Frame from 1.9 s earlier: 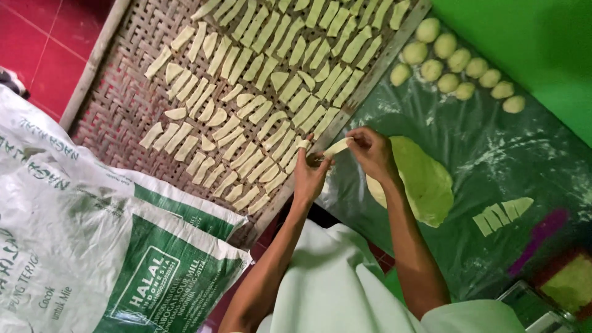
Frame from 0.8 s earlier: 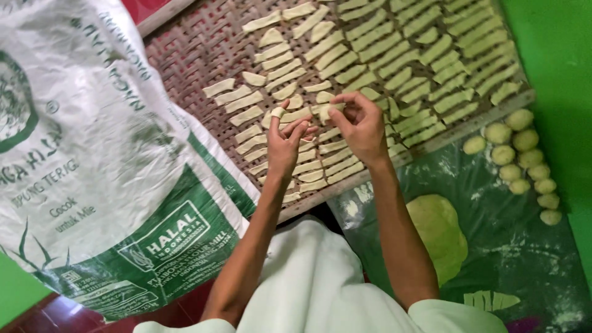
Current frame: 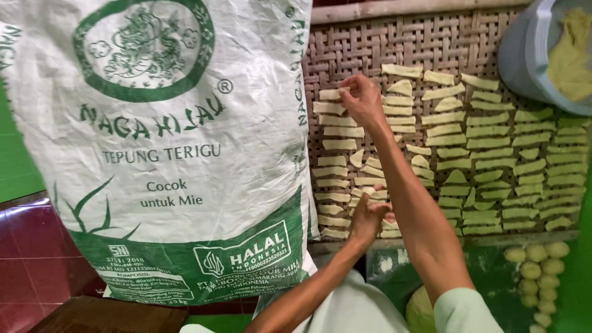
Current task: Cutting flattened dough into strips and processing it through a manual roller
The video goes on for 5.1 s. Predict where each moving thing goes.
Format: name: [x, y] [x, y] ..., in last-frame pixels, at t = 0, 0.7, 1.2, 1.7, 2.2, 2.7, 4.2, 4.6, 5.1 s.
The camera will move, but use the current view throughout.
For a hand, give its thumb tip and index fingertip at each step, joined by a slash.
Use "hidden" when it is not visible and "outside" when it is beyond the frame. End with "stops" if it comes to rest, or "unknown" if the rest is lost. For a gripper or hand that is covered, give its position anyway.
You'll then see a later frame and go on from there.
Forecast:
pale dough strip: [330, 94] [340, 110] stops
pale dough strip: [368, 191] [364, 187] [387, 189] [373, 161] [337, 97] [350, 93] [331, 94] [338, 95] [346, 97]
pale dough strip: hidden hidden [390, 224] [376, 204] hidden hidden hidden hidden hidden
left hand: [386, 204]/[381, 184] [379, 198]/[370, 176] [394, 196]/[388, 157] [380, 176]/[373, 155] [378, 192]/[378, 176] [368, 186]/[366, 170] [363, 192]/[362, 178] stops
right hand: [340, 94]/[343, 87] [355, 100]/[354, 85] [390, 170]/[380, 161] [380, 149]/[378, 143] [349, 98]/[350, 95] [357, 103]/[361, 90] [345, 91]/[340, 97] [358, 97]/[364, 105] [358, 95]/[368, 101]

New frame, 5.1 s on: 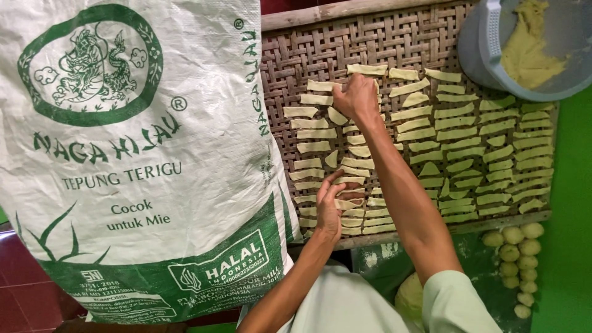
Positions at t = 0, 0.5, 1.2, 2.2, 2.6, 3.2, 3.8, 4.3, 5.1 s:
pale dough strip: hidden [364, 196] [369, 191] [270, 91] [274, 87] [276, 101] stops
left hand: [343, 185]/[343, 171] [350, 174]/[356, 150] [327, 189]/[336, 173] [316, 193]/[321, 187] [318, 190]/[321, 184] [323, 195]/[325, 189] [339, 222]/[346, 227] [366, 278]/[365, 275] outside
right hand: [336, 90]/[347, 96] [376, 172]/[363, 175] [373, 179]/[372, 178] [282, 91]/[283, 84] [289, 88]/[289, 85] [315, 93]/[315, 87] [355, 232]/[355, 229] [369, 303]/[370, 299] outside

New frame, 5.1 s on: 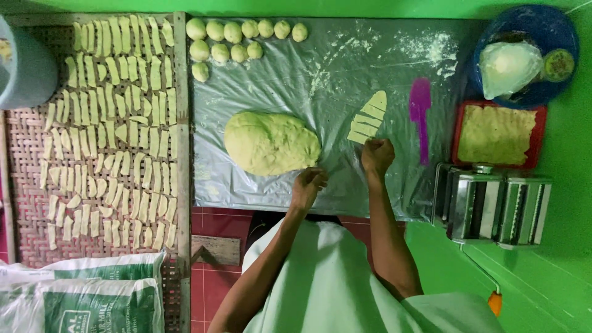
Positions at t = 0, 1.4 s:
short dough strip: [357, 138] [316, 179]
left hand: [323, 175]/[324, 172] [307, 165]/[322, 162]

